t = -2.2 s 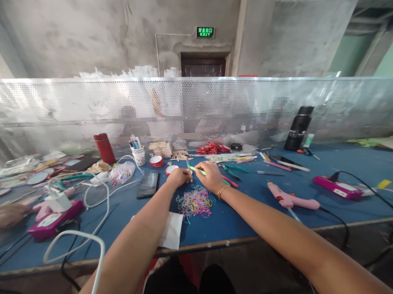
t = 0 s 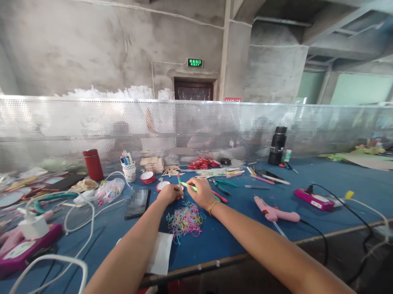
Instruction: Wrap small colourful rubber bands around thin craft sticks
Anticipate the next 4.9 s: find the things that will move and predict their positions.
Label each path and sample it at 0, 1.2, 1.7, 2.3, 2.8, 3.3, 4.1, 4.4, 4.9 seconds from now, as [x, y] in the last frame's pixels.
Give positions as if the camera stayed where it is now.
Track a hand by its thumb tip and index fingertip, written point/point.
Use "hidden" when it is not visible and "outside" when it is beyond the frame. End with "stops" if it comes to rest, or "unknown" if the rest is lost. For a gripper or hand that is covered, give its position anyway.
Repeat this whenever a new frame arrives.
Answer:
light green marker: [190, 186] [190, 187] [189, 186] [196, 177] [193, 182] [194, 176] [214, 188] [208, 188] [211, 192]
left hand: [182, 194]/[182, 197] [182, 194]/[182, 197] [183, 194]/[182, 197] [186, 190]/[184, 190] [193, 192]/[189, 193] [189, 193]/[186, 194] [190, 195]/[185, 197] stops
right hand: [188, 186]/[187, 186] [188, 186]/[188, 187] [189, 186]/[189, 187] [193, 180]/[189, 180] [188, 186]/[189, 186] [195, 179]/[191, 178] [219, 193]/[221, 198] [212, 194]/[215, 199] [219, 195]/[220, 195]

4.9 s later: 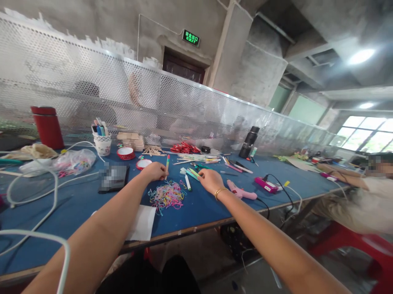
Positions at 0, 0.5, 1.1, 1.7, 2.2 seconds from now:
right hand: [198, 176]/[198, 177] [195, 177]/[197, 179] [192, 175]/[193, 175] [186, 164]/[180, 165] [183, 167]/[182, 167]

